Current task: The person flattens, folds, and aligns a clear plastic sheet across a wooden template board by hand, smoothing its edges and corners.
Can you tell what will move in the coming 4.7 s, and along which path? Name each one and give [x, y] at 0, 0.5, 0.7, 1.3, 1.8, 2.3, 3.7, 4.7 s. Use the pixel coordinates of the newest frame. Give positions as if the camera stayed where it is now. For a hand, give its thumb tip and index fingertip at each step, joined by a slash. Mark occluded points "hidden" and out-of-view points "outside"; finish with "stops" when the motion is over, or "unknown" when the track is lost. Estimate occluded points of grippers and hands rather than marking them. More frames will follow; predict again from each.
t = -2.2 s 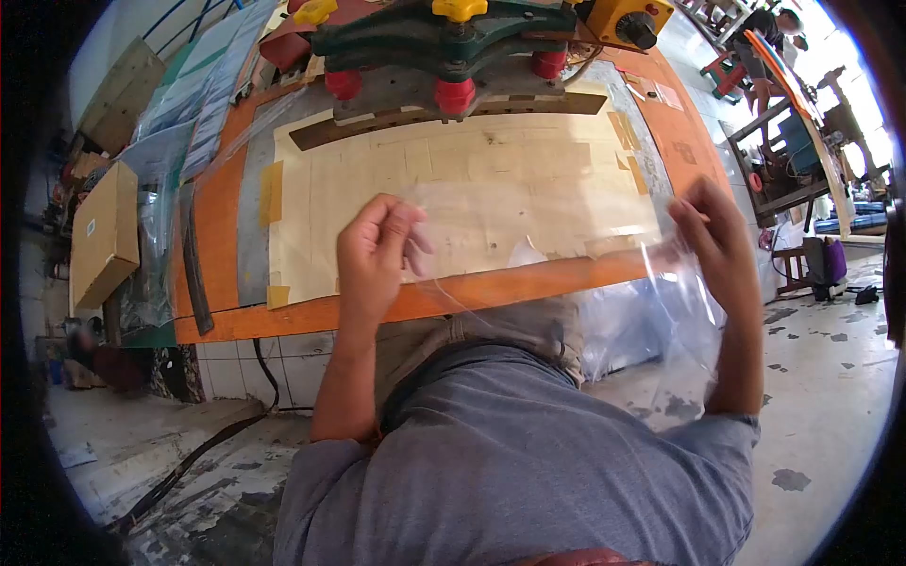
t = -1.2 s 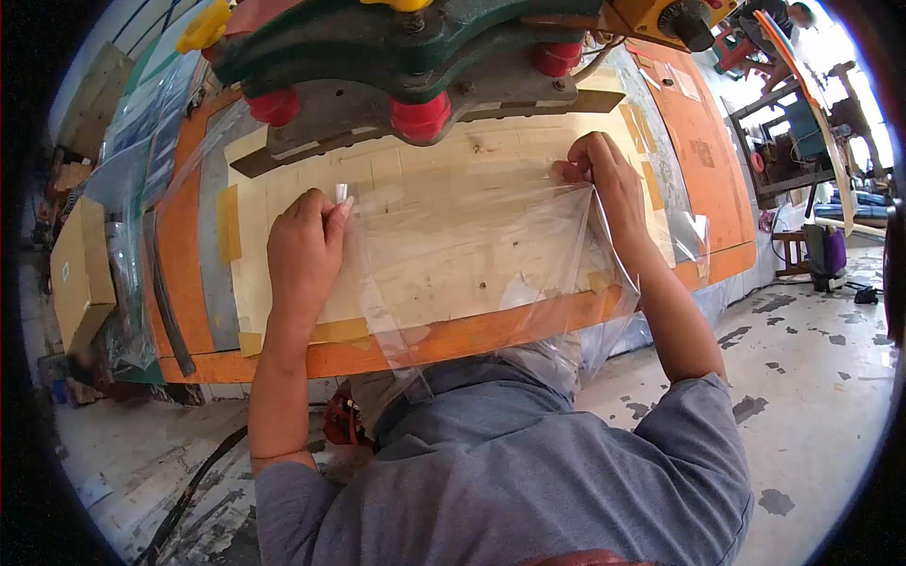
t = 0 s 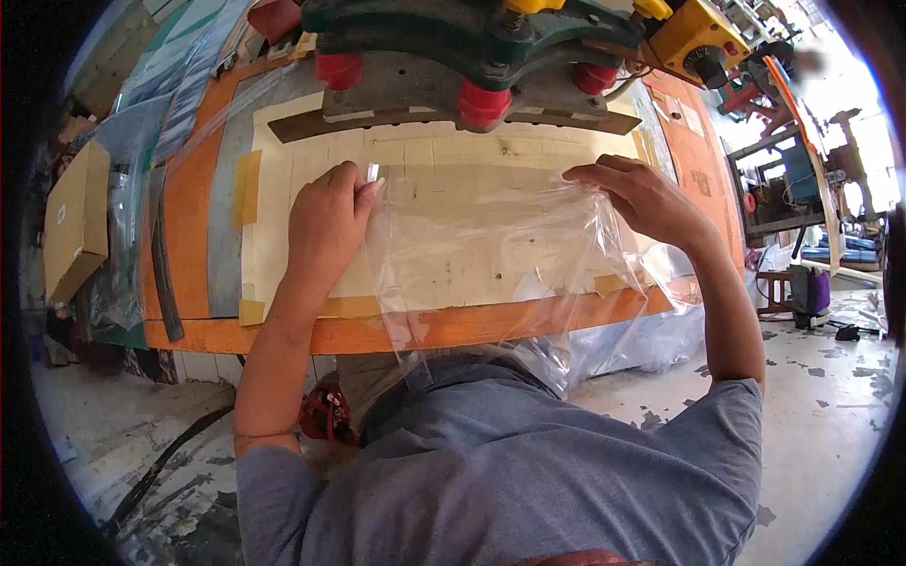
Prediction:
clear plastic sheet: [498, 262] [501, 263] [499, 263] [493, 265] [491, 265] [484, 263] [498, 241] [512, 241]
left hand: [375, 187]/[353, 193] [374, 184]/[351, 191] [372, 184]/[350, 190] [371, 185]/[349, 192] [364, 187]/[344, 194] [371, 186]/[347, 194] [388, 174]/[381, 153] [385, 174]/[383, 147]
right hand: [608, 196]/[576, 176] [602, 182]/[584, 171] [586, 200]/[583, 170] [567, 242]/[575, 184] [563, 241]/[579, 177] [564, 238]/[580, 173] [571, 207]/[583, 148] [575, 203]/[589, 151]

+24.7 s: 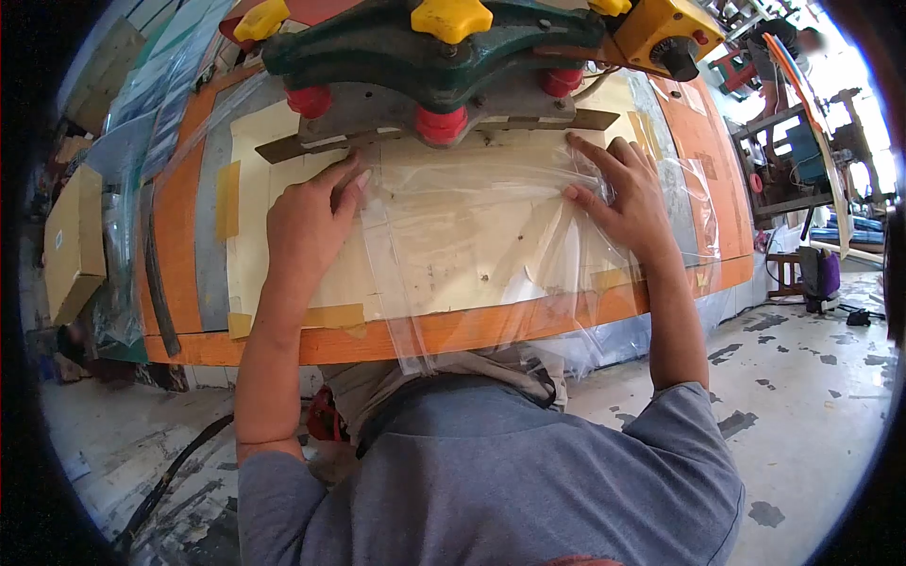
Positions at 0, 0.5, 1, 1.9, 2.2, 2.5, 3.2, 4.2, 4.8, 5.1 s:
left hand: [359, 181]/[353, 156] [361, 181]/[357, 163] [363, 183]/[358, 160] [363, 179]/[355, 155] [361, 182]/[356, 161] [362, 180]/[357, 157] [377, 204]/[376, 177] [377, 208]/[372, 185] stops
right hand: [568, 191]/[577, 138] [570, 190]/[576, 139] [567, 190]/[574, 138] [570, 189]/[579, 140] [570, 190]/[579, 141] [569, 190]/[579, 139] [577, 192]/[582, 160] [577, 185]/[579, 171] stops

